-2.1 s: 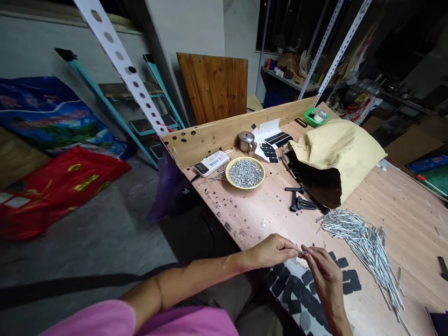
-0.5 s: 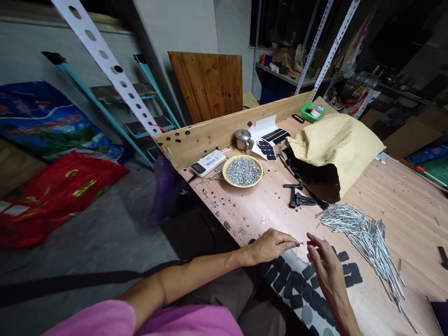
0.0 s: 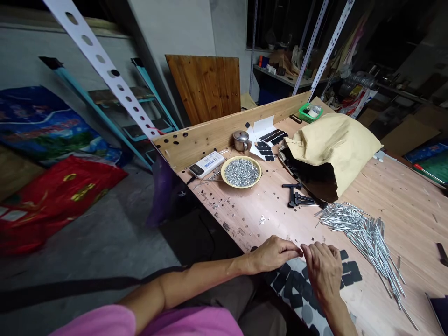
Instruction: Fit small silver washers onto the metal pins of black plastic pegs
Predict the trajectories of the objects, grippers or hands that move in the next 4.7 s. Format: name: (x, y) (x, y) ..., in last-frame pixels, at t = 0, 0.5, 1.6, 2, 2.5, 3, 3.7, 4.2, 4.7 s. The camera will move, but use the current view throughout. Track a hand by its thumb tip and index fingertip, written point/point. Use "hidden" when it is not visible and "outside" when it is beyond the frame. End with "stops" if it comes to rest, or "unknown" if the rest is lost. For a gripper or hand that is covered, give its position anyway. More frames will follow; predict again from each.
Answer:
black plastic peg with metal pin: (298, 249) (297, 258) (355, 276) (337, 271) hidden hidden hidden hidden hidden
bunch of black plastic pegs: (299, 197) (299, 197) (299, 197) (299, 197) (299, 197) (299, 197) (291, 187) (282, 186) (279, 186)
left hand: (300, 252)/(305, 255) (312, 241)/(310, 243) (270, 243)/(274, 230) (271, 243)/(276, 230) (272, 243)/(276, 230) (294, 213)/(294, 201) (297, 187)/(296, 188) (288, 180)/(290, 185) (289, 184)/(287, 186)
right hand: (306, 246)/(306, 257) (302, 249)/(295, 248) (343, 276)/(339, 282) (339, 272)/(338, 282) outside (327, 239)/(320, 234) (297, 203)/(298, 202) (297, 192)/(297, 187) (291, 185)/(293, 185)

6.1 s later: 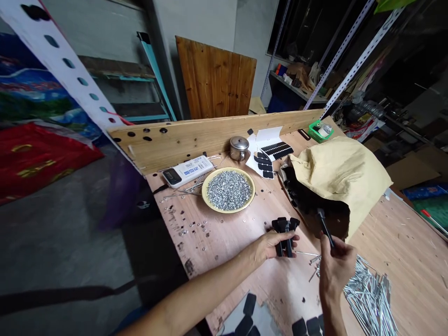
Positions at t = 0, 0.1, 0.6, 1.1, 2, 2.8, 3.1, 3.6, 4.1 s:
bunch of black plastic pegs: (284, 233) (288, 236) (295, 235) (303, 255) (303, 255) (312, 277) (309, 276) (307, 259) (305, 254)
black plastic peg: (326, 229) (313, 226) hidden hidden hidden hidden hidden hidden hidden
left hand: (298, 232)/(295, 233) (301, 233)/(297, 235) (307, 253)/(303, 242) (307, 262)/(313, 246) (316, 274)/(314, 266) (315, 283)/(322, 267) (313, 282)/(323, 267) (312, 277)/(313, 250) (311, 273)/(311, 253)
right hand: (324, 235)/(331, 235) (311, 241)/(316, 240) (316, 256)/(307, 257) (342, 270)/(335, 261) (316, 277)/(315, 291) (339, 280)/(362, 264) (327, 272)/(339, 262) (345, 272)/(342, 270) (326, 266)/(318, 268)

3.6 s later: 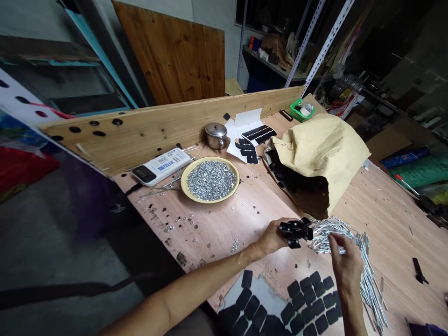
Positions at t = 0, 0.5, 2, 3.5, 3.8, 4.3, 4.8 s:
bunch of black plastic pegs: (296, 231) (294, 227) (302, 255) (297, 247) stops
left hand: (301, 245)/(301, 222) (301, 242)/(300, 225) (306, 278)/(302, 268) (306, 274)/(303, 255) (305, 274)/(306, 259) (304, 273)/(309, 252) (313, 272)/(307, 250)
right hand: (330, 236)/(328, 235) (315, 234)/(308, 238) (314, 260)/(311, 248) (350, 250)/(358, 244) (356, 264)/(366, 260) (330, 257)/(333, 253) (312, 234)/(305, 239)

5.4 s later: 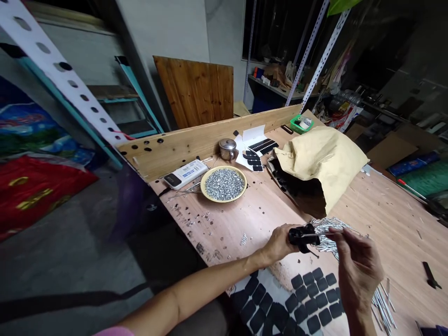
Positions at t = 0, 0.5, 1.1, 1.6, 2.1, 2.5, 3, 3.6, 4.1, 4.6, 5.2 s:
bunch of black plastic pegs: (303, 237) (302, 240) (304, 231) (303, 232) (301, 231) (300, 230) (294, 231) (288, 228) (281, 216) stops
black plastic peg with metal pin: hidden hidden hidden hidden hidden hidden hidden (275, 230) (274, 235) (243, 247) (207, 219)
left hand: (305, 251)/(308, 229) (308, 252)/(311, 234) (317, 235)/(314, 227) (304, 227)/(304, 231) (304, 236)/(305, 226) (307, 238)/(305, 235) (297, 233)/(296, 233) (287, 219)/(282, 225) (279, 219)/(287, 234) (243, 244)/(247, 253) (210, 213)/(216, 225)
right hand: (334, 235)/(342, 233) (310, 237)/(308, 233) (309, 233)/(298, 225) (299, 237)/(301, 228) (299, 239)/(297, 233) (299, 239)/(299, 232) (296, 233)/(294, 229) (295, 232)/(295, 228) (283, 267)/(284, 268) (262, 225)/(262, 224) (216, 181)/(217, 177)

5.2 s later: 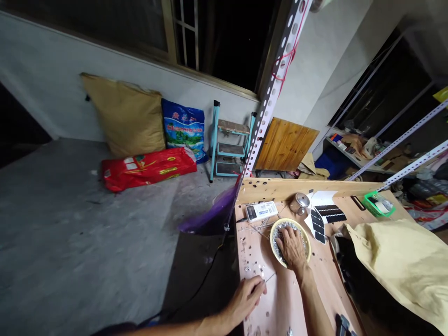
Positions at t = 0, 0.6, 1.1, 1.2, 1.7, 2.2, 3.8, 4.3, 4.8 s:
black plastic peg with metal pin: (260, 285) (258, 284) (259, 287) (258, 287) (260, 294) (259, 329) outside outside outside
handful of small silver washers: hidden (296, 243) outside outside outside outside stops
left hand: (268, 282)/(263, 297) (267, 281)/(262, 297) (266, 285)/(263, 297) (266, 286)/(263, 297) (279, 271)/(277, 279) (284, 307)/(285, 312) outside outside outside
right hand: (277, 237)/(278, 232) (292, 231)/(290, 238) (306, 320)/(303, 331) (306, 319)/(305, 329) (307, 326)/(306, 319) outside outside unknown

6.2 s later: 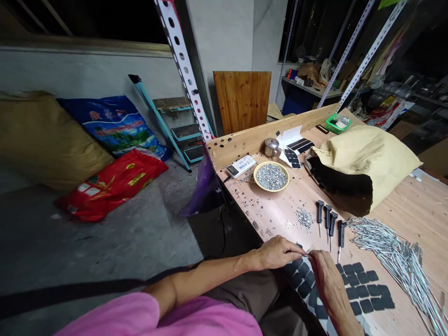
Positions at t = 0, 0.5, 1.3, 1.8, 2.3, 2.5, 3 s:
black plastic peg with metal pin: (298, 252) (304, 253) (306, 271) (368, 306) (355, 303) (345, 300) (354, 297)
left hand: (299, 257)/(308, 255) (303, 255)/(312, 253) (328, 259)/(321, 256) (335, 285)/(332, 268) (294, 254)/(298, 242) stops
right hand: (309, 258)/(305, 256) (319, 256)/(313, 249) (315, 264)/(309, 260) (364, 298)/(359, 299) (361, 300)/(358, 307) (360, 296)/(356, 304) (354, 297)/(352, 304)

